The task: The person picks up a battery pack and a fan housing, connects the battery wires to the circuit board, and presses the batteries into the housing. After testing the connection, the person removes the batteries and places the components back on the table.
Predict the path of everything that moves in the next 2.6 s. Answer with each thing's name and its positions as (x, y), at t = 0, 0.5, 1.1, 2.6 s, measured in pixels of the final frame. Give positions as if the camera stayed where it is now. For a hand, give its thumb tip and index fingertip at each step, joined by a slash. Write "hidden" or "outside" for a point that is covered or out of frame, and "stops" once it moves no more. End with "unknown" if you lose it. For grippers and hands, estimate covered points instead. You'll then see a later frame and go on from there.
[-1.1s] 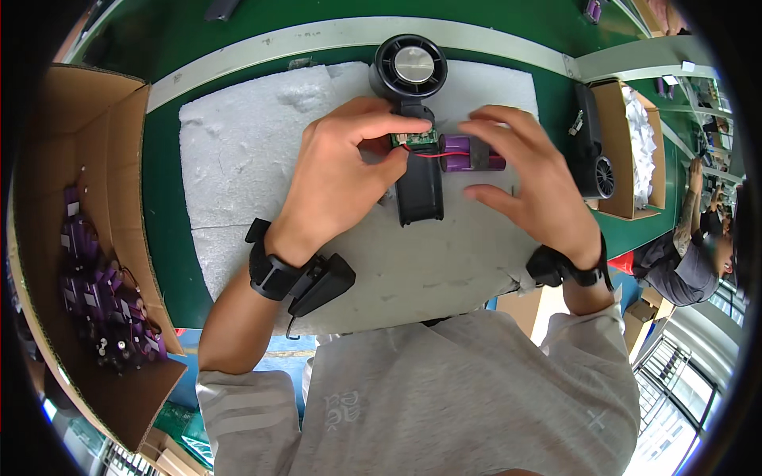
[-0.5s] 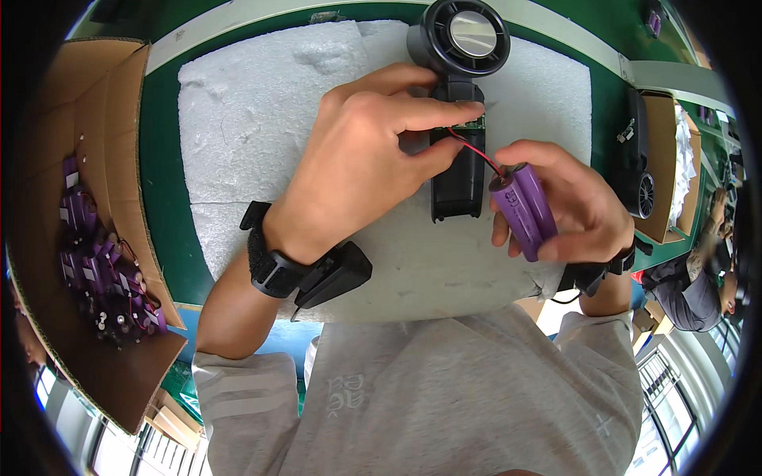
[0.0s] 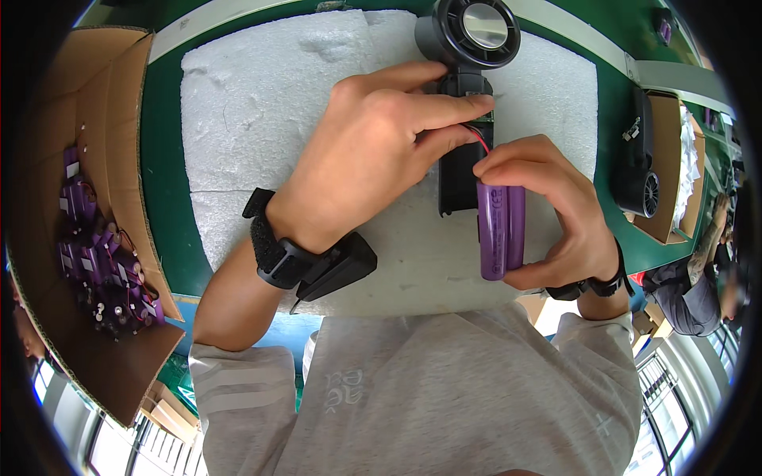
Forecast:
purple battery pack: (501, 230) (481, 192) (476, 174) (473, 167)
left hand: (455, 135)/(485, 101) (453, 128)/(487, 100) (454, 124)/(491, 99) (467, 172)/(490, 95)
right hand: (505, 257)/(487, 171) (485, 228)/(493, 169) (472, 218)/(493, 185) (485, 201)/(505, 154)

